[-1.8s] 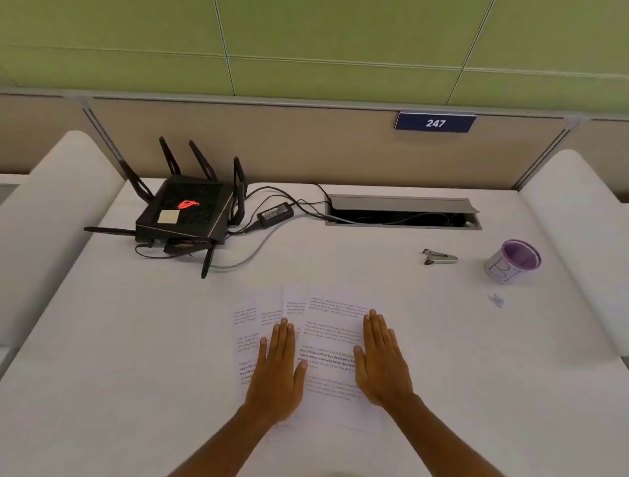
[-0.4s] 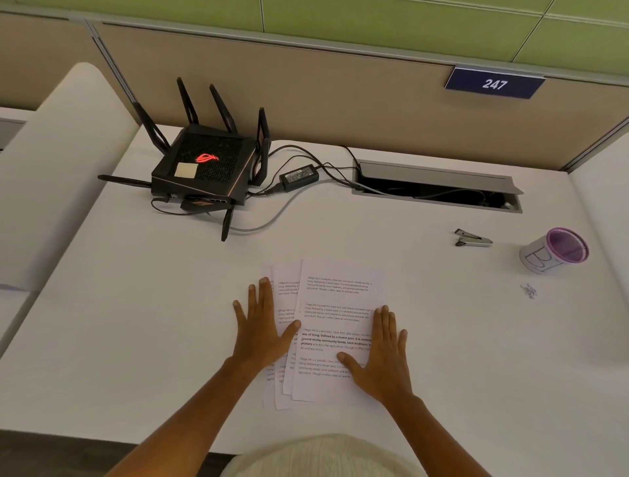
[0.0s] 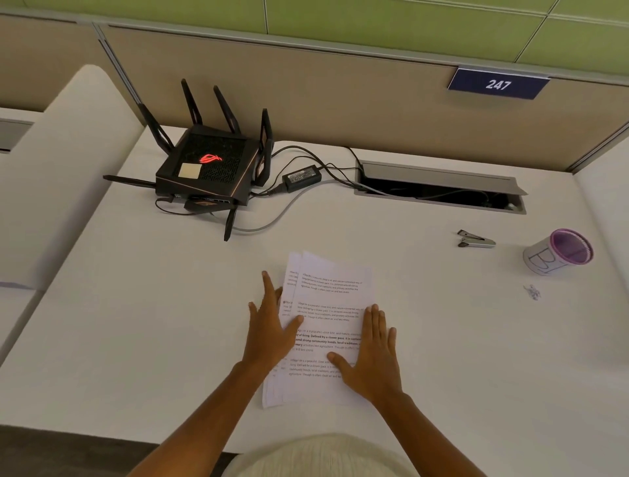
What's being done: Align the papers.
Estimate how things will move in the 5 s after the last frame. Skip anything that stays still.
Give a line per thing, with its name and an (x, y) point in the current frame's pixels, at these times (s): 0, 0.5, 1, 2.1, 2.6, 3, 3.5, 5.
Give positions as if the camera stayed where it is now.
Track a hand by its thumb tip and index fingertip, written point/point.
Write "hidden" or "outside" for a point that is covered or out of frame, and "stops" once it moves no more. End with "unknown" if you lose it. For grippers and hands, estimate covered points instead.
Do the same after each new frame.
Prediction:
stack of printed white papers: (322, 330) (323, 336) (329, 341) (368, 297) (373, 299) (366, 303) (331, 294) (366, 307)
left hand: (305, 314)/(266, 274) (293, 324)/(281, 300) (304, 328)/(301, 312) (329, 291)/(321, 276) (339, 297)/(322, 277) (331, 308)/(328, 299) (318, 315)/(308, 297) (318, 309)/(309, 299)
right hand: (330, 351)/(372, 308) (329, 350)/(371, 309) (343, 343)/(377, 306) (393, 311)/(407, 288) (391, 313)/(408, 290) (387, 318)/(395, 302) (382, 328)/(383, 311) (414, 318)/(414, 310)

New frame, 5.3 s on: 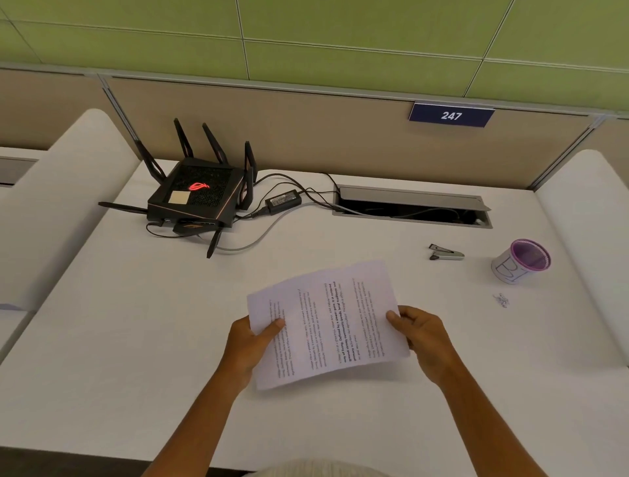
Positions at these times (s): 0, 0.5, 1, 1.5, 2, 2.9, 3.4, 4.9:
stack of printed white papers: (327, 324) (324, 324) (335, 321) (341, 310) (342, 314) (318, 319) (330, 325) (340, 378)
left hand: (281, 319)/(277, 314) (297, 340)/(289, 330) (295, 319)/(290, 304) (308, 310)/(305, 297) (309, 316)/(308, 306) (279, 332)/(275, 316) (275, 318)/(271, 310) (318, 334)/(325, 327)
right hand: (390, 314)/(384, 310) (354, 325)/(357, 311) (368, 318)/(366, 306) (371, 317)/(369, 305) (370, 321)/(366, 311) (374, 327)/(376, 320) (393, 307)/(387, 300) (355, 316)/(353, 317)

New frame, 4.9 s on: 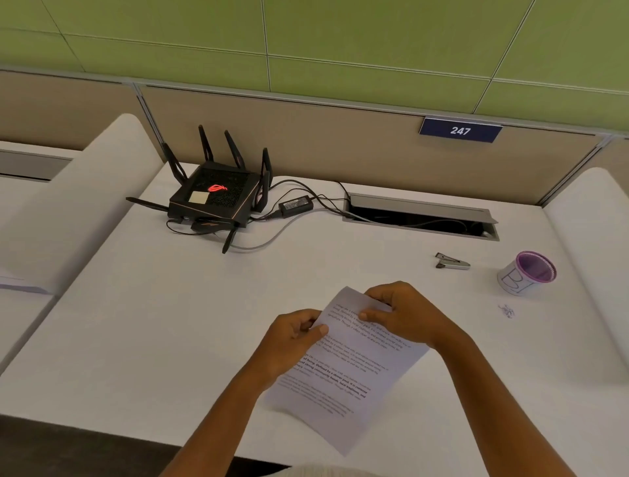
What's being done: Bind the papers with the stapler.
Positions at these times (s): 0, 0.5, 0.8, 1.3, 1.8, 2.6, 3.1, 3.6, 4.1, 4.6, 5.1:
stack of printed white papers: (344, 369) (345, 363) (348, 356) (337, 343) (339, 329) (335, 337) (329, 353) (326, 365) (325, 370) (323, 374) (324, 375)
small silver stapler: (452, 263) (452, 263) (452, 263) (452, 263) (447, 260) (394, 264) (360, 276) (355, 286) (352, 294) (349, 298) (349, 299)
left hand: (324, 325)/(331, 320) (331, 308)/(337, 311) (334, 297)/(341, 302) (324, 288)/(332, 289) (328, 279)/(336, 281) (327, 284)/(336, 284) (326, 293)/(332, 298) (325, 301)/(330, 304) (329, 305)/(333, 310) (330, 306)/(335, 306) (350, 314)/(342, 297)
right hand: (360, 310)/(358, 312) (356, 307)/(355, 303) (359, 302)/(359, 296) (421, 284)/(428, 266) (440, 272)/(447, 253) (384, 272)/(382, 258) (349, 287)/(344, 270) (346, 300)/(339, 282) (346, 306)/(339, 291) (344, 308)/(340, 298) (344, 306)/(337, 298)

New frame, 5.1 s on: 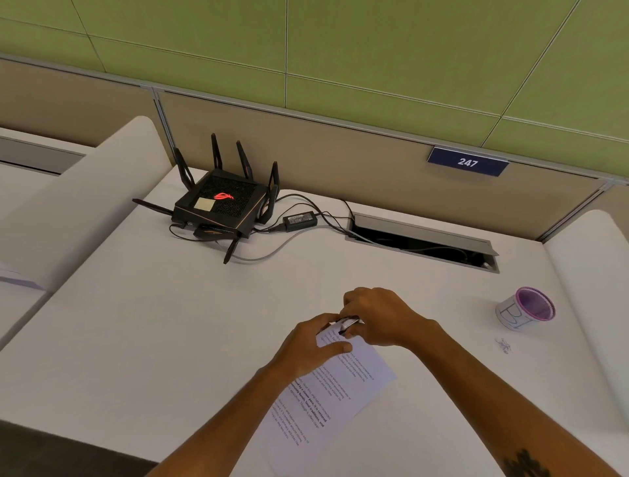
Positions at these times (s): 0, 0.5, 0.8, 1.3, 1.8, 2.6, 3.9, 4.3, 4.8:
stack of printed white papers: (316, 400) (318, 401) (320, 401) (322, 387) (330, 368) (332, 337) (338, 359) (324, 349) (322, 326)
small silver stapler: (349, 323) (346, 326) (346, 326) (367, 297) (358, 334) (391, 333) (413, 359) (399, 363) (380, 339)
left hand: (348, 338)/(341, 319) (347, 332)/(341, 332) (348, 333)/(342, 333) (330, 324)/(328, 313) (320, 301)/(324, 297) (340, 323)/(338, 299) (316, 341)/(319, 320) (302, 327)/(302, 308) (293, 320)/(290, 294)
right hand: (343, 329)/(336, 321) (353, 325)/(342, 325) (352, 325)/(343, 325) (356, 309)/(356, 286) (337, 335)/(344, 323) (366, 324)/(361, 317) (384, 343)/(396, 330) (372, 352)/(377, 345) (359, 335)/(363, 330)

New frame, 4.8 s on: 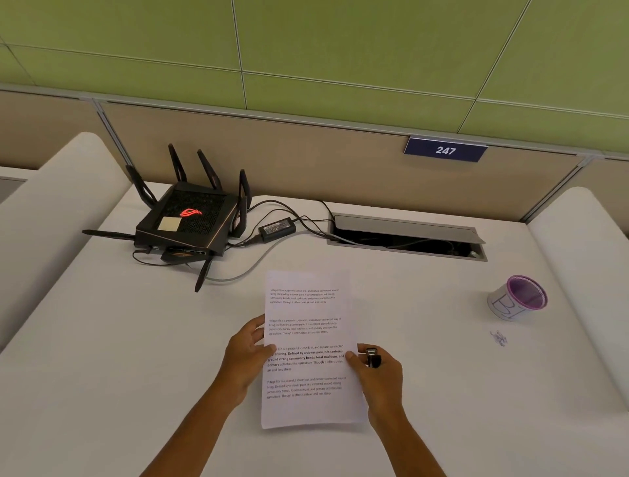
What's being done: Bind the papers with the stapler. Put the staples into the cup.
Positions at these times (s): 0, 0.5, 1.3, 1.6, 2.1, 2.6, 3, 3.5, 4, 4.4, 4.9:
stack of printed white papers: (310, 348) (307, 302) (304, 294) stops
small silver stapler: (372, 358) (356, 308) (349, 298) (348, 297) (353, 299) (405, 296) (430, 276) (429, 268) (436, 270) stops
left hand: (278, 346)/(272, 317) (280, 294)/(275, 274) (279, 287)/(274, 268) (278, 286)/(273, 268) (282, 289)/(272, 272) (321, 328)/(303, 299) (345, 344)/(326, 317) (361, 354)/(341, 323) (383, 353)/(361, 321) (431, 369)/(405, 330) (450, 391)/(421, 345)
right hand: (350, 353)/(355, 348) (339, 308)/(344, 309) (335, 298)/(346, 301) (335, 298)/(345, 301) (344, 299)/(349, 295) (402, 305)/(402, 291) (431, 286)/(429, 275) (435, 276)/(429, 264) (436, 298)/(445, 277) (471, 353)/(478, 327) (512, 356)/(517, 338)

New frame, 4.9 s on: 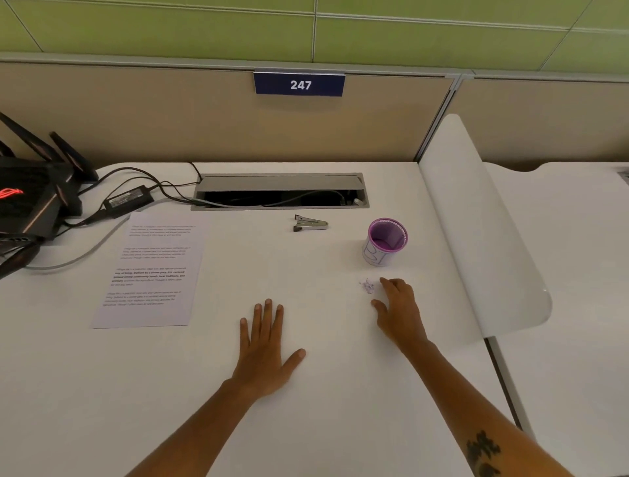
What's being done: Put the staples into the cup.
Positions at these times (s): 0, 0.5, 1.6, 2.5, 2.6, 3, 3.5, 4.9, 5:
small pile of loose staples: (368, 286) (367, 285) hidden (399, 234) (396, 235) (393, 234) (390, 234) (383, 244) (383, 244)
right hand: (376, 303)/(384, 283) (369, 293)/(364, 278) (376, 293)/(365, 284) (401, 233)/(402, 227) (399, 233)/(398, 230) (400, 230)/(399, 228) (396, 232)/(398, 225) (383, 296)/(365, 278) (385, 298)/(365, 279)

